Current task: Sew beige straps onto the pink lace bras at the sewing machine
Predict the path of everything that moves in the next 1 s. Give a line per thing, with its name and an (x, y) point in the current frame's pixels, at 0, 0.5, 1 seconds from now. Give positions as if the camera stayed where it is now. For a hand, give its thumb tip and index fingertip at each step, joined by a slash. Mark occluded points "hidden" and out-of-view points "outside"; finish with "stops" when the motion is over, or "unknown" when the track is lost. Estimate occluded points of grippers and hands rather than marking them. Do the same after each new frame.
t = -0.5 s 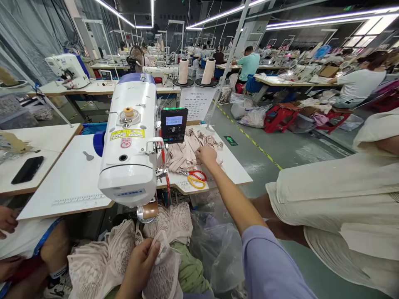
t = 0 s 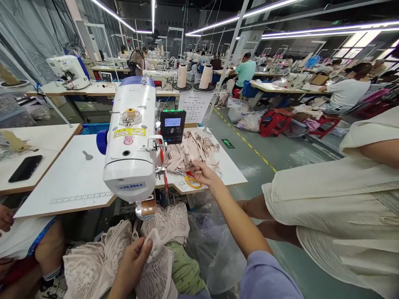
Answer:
pink lace bra: (156, 270) (152, 274) (154, 281)
beige strap: (192, 166) (170, 231) (162, 241)
left hand: (153, 239)/(151, 252) (155, 247)/(153, 261) (156, 252)/(149, 268)
right hand: (192, 161)/(194, 163) (159, 246)/(162, 246) (163, 234)/(160, 235)

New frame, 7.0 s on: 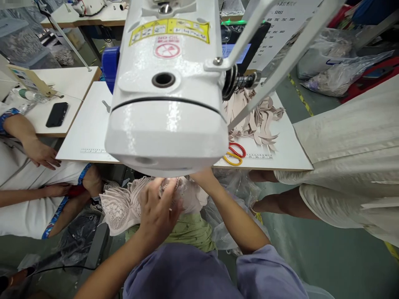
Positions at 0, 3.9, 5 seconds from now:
pink lace bra: (186, 196) (172, 227) (166, 215)
left hand: (177, 197)/(174, 179) (166, 226)/(166, 230) unknown

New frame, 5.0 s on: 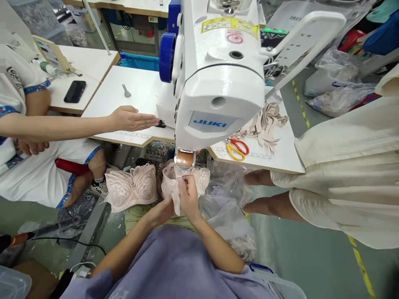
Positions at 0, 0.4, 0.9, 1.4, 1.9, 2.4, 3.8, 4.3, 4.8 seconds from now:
pink lace bra: (175, 189) (165, 181) (170, 185) (168, 181) (173, 180) (178, 182) stops
beige strap: hidden (176, 180) (182, 193) (181, 182) (185, 184) (191, 193) (194, 189) (199, 190) (197, 186)
right hand: (181, 179)/(180, 181) (174, 190)/(175, 192) (184, 193)/(186, 191) (182, 187)/(178, 186) (184, 184)/(183, 184) (190, 193)/(190, 196) (193, 191)/(195, 189) (192, 192)/(192, 192) (190, 187)/(187, 186)

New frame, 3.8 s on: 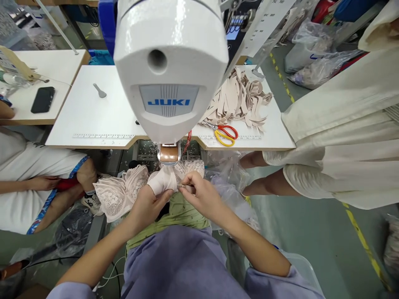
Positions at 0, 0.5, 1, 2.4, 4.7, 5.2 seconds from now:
pink lace bra: (163, 180) (168, 179) (165, 180) (149, 160) (149, 164) (152, 165)
beige strap: (183, 186) (188, 186) (186, 182) (178, 152) hidden hidden
left hand: (173, 188)/(175, 189) (177, 187)/(175, 192) (176, 180)/(173, 187) (163, 178)/(169, 163) (169, 172)/(166, 157) (170, 171)/(166, 153)
right hand: (182, 188)/(184, 186) (181, 190)/(181, 189) (178, 185)/(176, 183) (175, 153)/(177, 158) unknown

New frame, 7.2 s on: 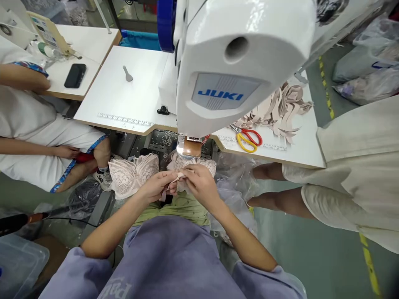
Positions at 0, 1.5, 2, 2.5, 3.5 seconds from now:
pink lace bra: (180, 173) (159, 191) (176, 174) (172, 175) (172, 171)
beige strap: (181, 175) hidden (170, 169) stops
red and yellow scissors: (246, 138) hidden (192, 188) (198, 198) (235, 159)
left hand: (179, 172)/(178, 184) (162, 179)/(161, 191) (172, 168)/(173, 178) (168, 167)/(167, 176) (169, 166)/(167, 178)

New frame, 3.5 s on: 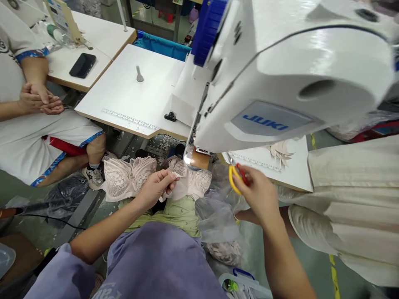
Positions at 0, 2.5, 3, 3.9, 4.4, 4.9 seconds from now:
pink lace bra: (178, 179) (178, 160) (179, 162) (185, 162) (186, 165) (208, 196)
red and yellow scissors: (236, 174) hidden hidden (252, 146) stops
left hand: (175, 175)/(171, 187) (190, 178)/(191, 159) (186, 178)/(185, 152) (194, 181)/(198, 153) (195, 186)/(199, 158) (197, 234)/(204, 206)
right hand: (233, 175)/(236, 167) (206, 141)/(205, 136) (220, 138)/(216, 137) (210, 166)/(213, 165) (202, 168)/(207, 164) (225, 198)/(218, 200)

